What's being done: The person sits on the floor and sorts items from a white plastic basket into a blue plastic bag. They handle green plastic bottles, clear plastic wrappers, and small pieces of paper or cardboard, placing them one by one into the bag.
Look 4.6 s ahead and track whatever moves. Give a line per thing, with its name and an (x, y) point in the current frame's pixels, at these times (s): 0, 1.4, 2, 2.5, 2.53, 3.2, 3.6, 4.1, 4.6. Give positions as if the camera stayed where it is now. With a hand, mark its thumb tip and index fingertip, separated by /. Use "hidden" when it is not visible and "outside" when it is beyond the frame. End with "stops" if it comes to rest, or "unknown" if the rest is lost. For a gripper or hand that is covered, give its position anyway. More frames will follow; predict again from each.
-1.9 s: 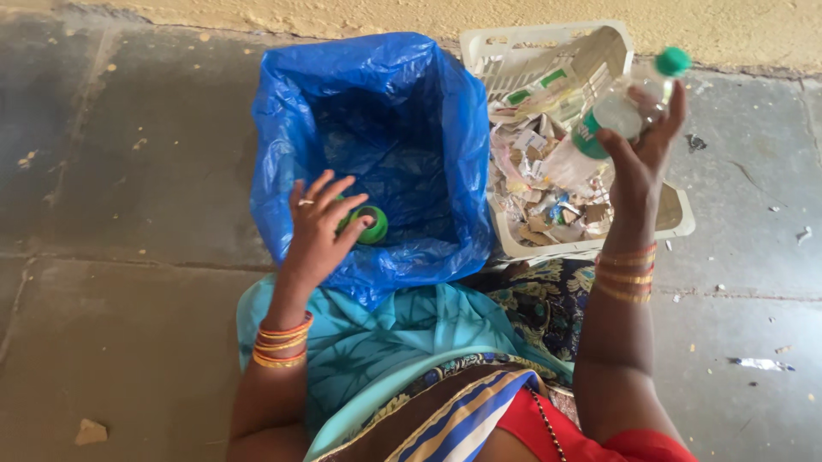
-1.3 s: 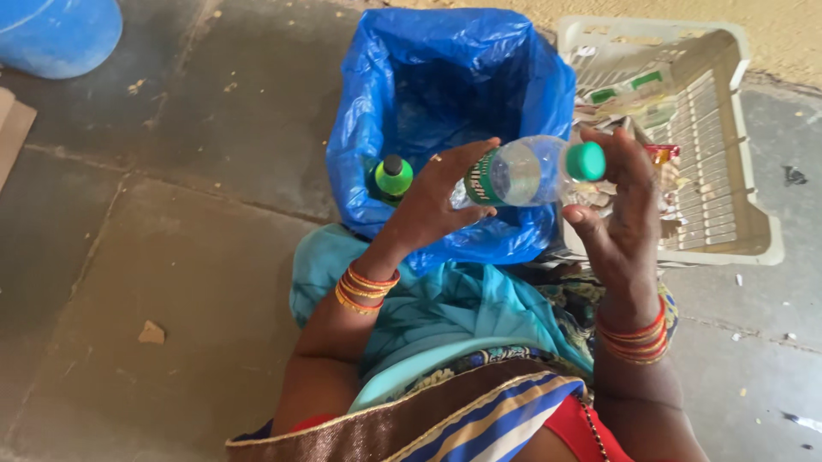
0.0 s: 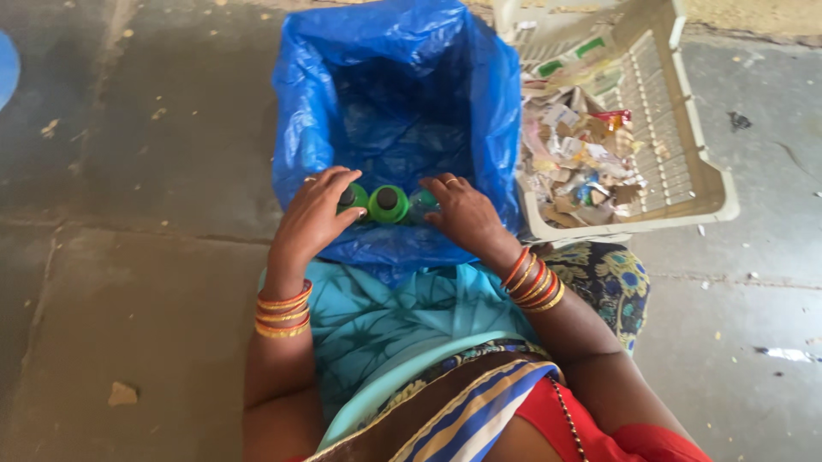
bunch of clear and white plastic wrappers: hidden hidden hidden hidden hidden (540, 147) (519, 154) (456, 125) (480, 148)
left hand: (362, 210)/(360, 173) (419, 233)/(423, 194) (433, 230)/(440, 203) (432, 230)/(438, 202) (434, 228)/(440, 200) (548, 171)/(533, 127) (497, 165)/(506, 160) (427, 148)/(439, 128) (470, 161)/(474, 148)
right hand: (429, 218)/(423, 177) (587, 139)/(583, 133) (604, 108)/(600, 101) (532, 176)/(525, 164) (528, 185)/(521, 171) (563, 141)/(554, 141) (563, 171)/(562, 171) (562, 146)/(557, 144) (518, 138)/(511, 131)

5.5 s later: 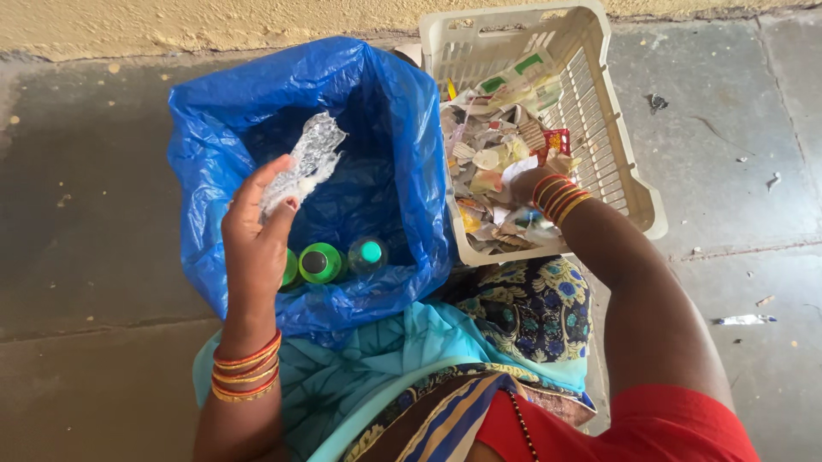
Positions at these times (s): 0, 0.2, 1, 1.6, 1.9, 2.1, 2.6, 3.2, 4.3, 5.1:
bunch of clear and white plastic wrappers: (306, 163) (306, 170) (296, 188) (364, 174) (370, 168) (344, 170) (285, 147) (314, 213) (278, 205) (278, 205)
left hand: (294, 201)/(290, 166) (297, 204)/(297, 173) (288, 220)/(285, 186) (368, 170)/(366, 127) (377, 172)/(368, 136) (352, 171)/(348, 145) (218, 207)/(206, 186) (201, 214)/(223, 202) (137, 239)/(167, 224) (82, 264)/(118, 238)
right hand: (518, 205)/(522, 200) (525, 194)/(527, 192) (485, 103)/(480, 109) (494, 111)/(476, 118) (411, 173)/(393, 131) (374, 166)/(364, 148) (303, 151)/(311, 143) (321, 221)/(327, 217) (538, 84)/(533, 74) (504, 136)/(506, 117)

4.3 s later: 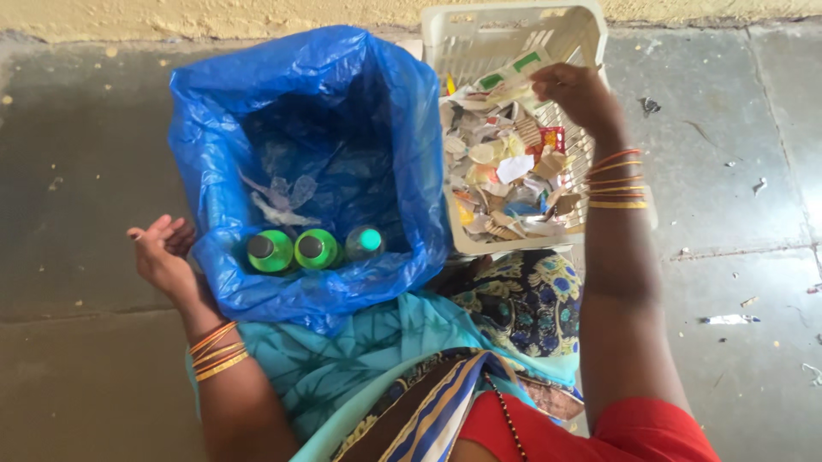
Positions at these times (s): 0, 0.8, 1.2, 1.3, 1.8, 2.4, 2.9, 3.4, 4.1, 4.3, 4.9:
bunch of clear and yellowish plastic wrappers: hidden hidden hidden hidden (506, 109) (437, 171) (400, 181) (417, 196) (475, 163) (502, 139) (422, 139)
left hand: (134, 232)/(165, 218) (82, 255)/(117, 230) (324, 191)/(347, 189) (370, 182)/(389, 177) (429, 140)/(433, 113) (436, 162)/(440, 159) (404, 173)/(409, 160) (413, 187)/(424, 173) (447, 175)/(450, 139) (489, 177)/(474, 122) (404, 146)/(414, 144)
right hand: (539, 90)/(535, 81) (503, 141)/(505, 122) (513, 132)/(516, 122) (504, 150)/(511, 131) (513, 107)/(508, 109) (464, 170)/(458, 163) (489, 152)/(484, 143) (523, 158)/(517, 158) (557, 128)/(547, 128) (549, 134)/(538, 125) (541, 135)/(536, 118)

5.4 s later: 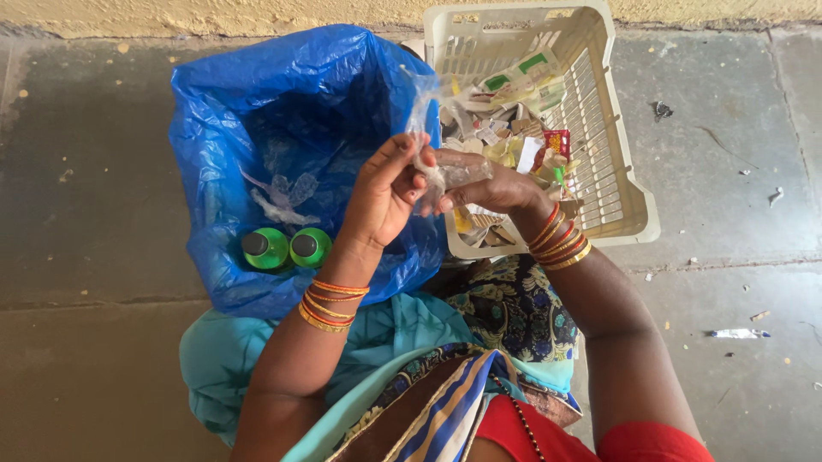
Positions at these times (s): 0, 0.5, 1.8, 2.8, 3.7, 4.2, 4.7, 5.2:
bunch of clear and yellowish plastic wrappers: (437, 160) (451, 163) (397, 140) (417, 148) (360, 173) (339, 186) (274, 181) (314, 177)
left hand: (405, 145)/(419, 143) (436, 173)/(436, 163) (401, 169)/(413, 152) (390, 147)/(392, 131) (394, 155)/(397, 144) (364, 159)/(359, 146) (281, 175)/(271, 160) (238, 193)/(217, 179)
right hand: (439, 204)/(414, 160) (470, 153)/(459, 146) (529, 102)/(522, 93) (534, 107)/(530, 79) (385, 159)/(366, 143) (365, 176)/(358, 152) (291, 145)/(277, 140) (319, 162)/(309, 156)

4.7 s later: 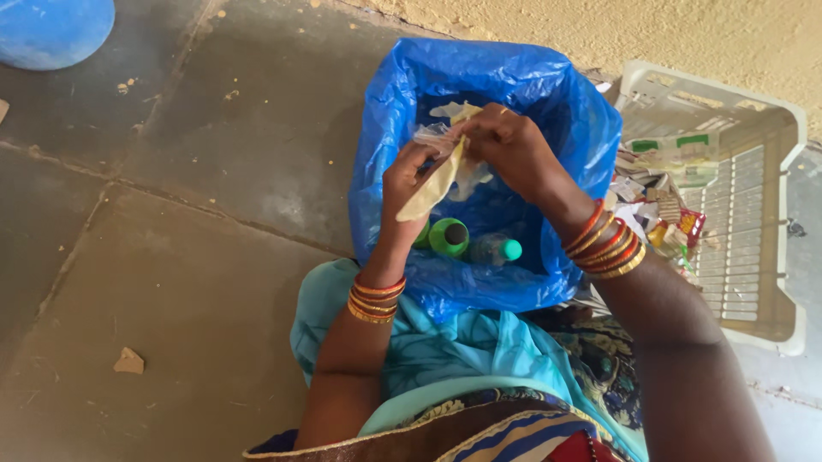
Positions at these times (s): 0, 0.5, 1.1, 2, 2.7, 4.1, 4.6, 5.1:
bunch of clear and yellowish plastic wrappers: (446, 164) (424, 172) (423, 198) (443, 182) stops
small crumpled pale yellow plastic scraps: hidden hidden hidden (603, 199) (580, 205) (571, 259) (472, 215) (482, 232)
left hand: (449, 161)/(447, 145) (383, 164)/(369, 146) (392, 173)/(384, 158) (367, 167)/(363, 151) (359, 165)/(355, 150) (571, 265)/(580, 243) (463, 214)/(464, 207) (475, 234)/(477, 222)
right hand: (468, 139)/(457, 130) (435, 162)/(427, 154) (420, 177)/(416, 166) (623, 282)/(608, 273) (599, 205)/(590, 203) (606, 260)/(599, 251) (557, 253)/(548, 249) (656, 189)/(652, 177)

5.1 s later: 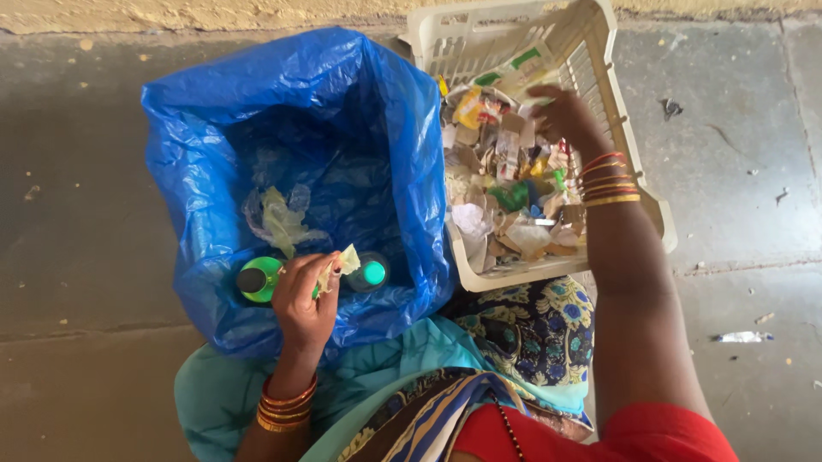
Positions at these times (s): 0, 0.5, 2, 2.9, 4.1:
small crumpled pale yellow plastic scraps: (339, 267) (338, 268) (407, 297) (378, 307) (368, 312)
left hand: (337, 268)/(333, 255) (334, 265)/(330, 258) (404, 299)/(404, 274) (378, 310)/(375, 293) (368, 313)/(364, 297)
right hand: (536, 115)/(528, 103) (498, 183)/(489, 183) (450, 265)/(429, 259) (517, 222)/(509, 214) (460, 177)/(460, 175)

